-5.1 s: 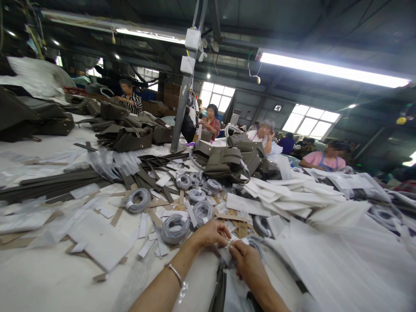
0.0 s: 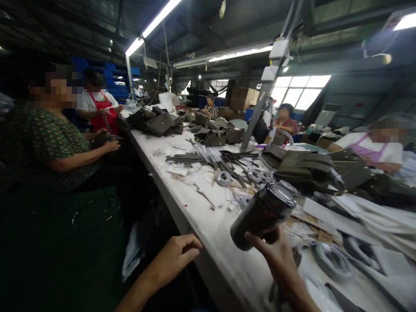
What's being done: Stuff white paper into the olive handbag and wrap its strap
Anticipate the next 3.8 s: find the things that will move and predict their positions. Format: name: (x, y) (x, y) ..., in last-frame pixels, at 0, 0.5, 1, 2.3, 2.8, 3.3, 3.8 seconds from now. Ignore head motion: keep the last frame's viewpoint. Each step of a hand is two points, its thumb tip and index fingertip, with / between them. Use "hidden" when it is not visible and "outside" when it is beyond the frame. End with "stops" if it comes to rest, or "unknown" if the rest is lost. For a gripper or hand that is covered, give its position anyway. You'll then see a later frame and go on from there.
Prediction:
dark thermos bottle: (258, 220) (233, 220) (229, 223) (148, 254) (150, 257) stops
brown and silver thermos lid: (278, 199) (243, 198) (241, 201) (136, 239) (137, 245) (135, 244) (131, 239)
left hand: (199, 251)/(204, 254) (206, 211)/(209, 205) (251, 216)/(259, 196) (122, 251)/(151, 234) (133, 258)/(153, 227) (141, 261)/(140, 228) (133, 253)/(128, 233)
right hand: (249, 231)/(260, 225) (226, 227)/(235, 217) (228, 226)/(235, 210) (140, 272)/(149, 236) (144, 273)/(150, 238) (143, 278)/(147, 241) (142, 277)/(149, 239)

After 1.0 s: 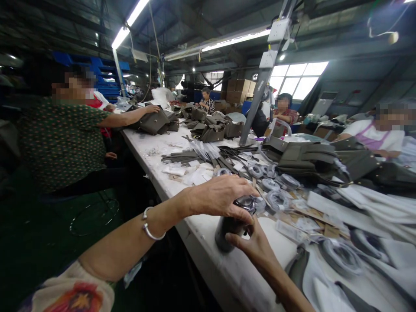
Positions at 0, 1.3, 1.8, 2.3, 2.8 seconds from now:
dark thermos bottle: (231, 230) (144, 267) (146, 269) stops
brown and silver thermos lid: (244, 205) (127, 255) (129, 262) (127, 260) (121, 256)
left hand: (256, 224)/(263, 199) (111, 271)/(144, 248) (125, 277)/(146, 239) (134, 280)/(133, 241) (124, 273)/(118, 249)
right hand: (230, 232)/(237, 212) (136, 288)/(144, 247) (141, 288)/(146, 248) (139, 295)/(143, 252) (139, 293)/(144, 250)

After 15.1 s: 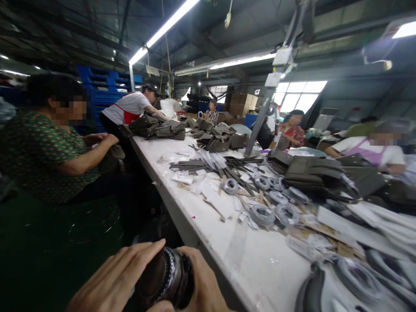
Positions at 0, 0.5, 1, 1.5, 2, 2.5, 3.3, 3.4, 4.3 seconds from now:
dark thermos bottle: (184, 279) (182, 277) (182, 287) (191, 280) (194, 281) (196, 283) (192, 283) (191, 285) outside
brown and silver thermos lid: (159, 276) (160, 278) (160, 281) (179, 263) (184, 268) (184, 269) (176, 272) (177, 271) (164, 307)
right hand: outside/(174, 258) (171, 290)/(172, 263) outside/(173, 265) outside/(188, 256) outside/(191, 259) outside/(191, 256) outside/(187, 260) outside/(186, 261) outside/(174, 288)

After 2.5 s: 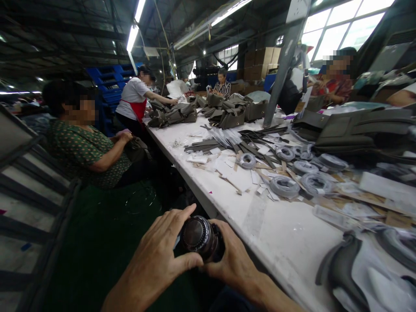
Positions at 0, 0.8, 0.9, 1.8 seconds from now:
dark thermos bottle: (213, 244) (210, 245) (209, 246) (206, 263)
brown and silver thermos lid: (197, 235) (192, 237) (192, 237) (190, 259)
left hand: (193, 253)/(194, 208) (192, 256)/(186, 209) (184, 251)/(185, 209) (183, 275)/(190, 238)
right hand: (205, 266)/(207, 224) (203, 267)/(204, 227) (204, 268)/(203, 228) (204, 281)/(198, 246)

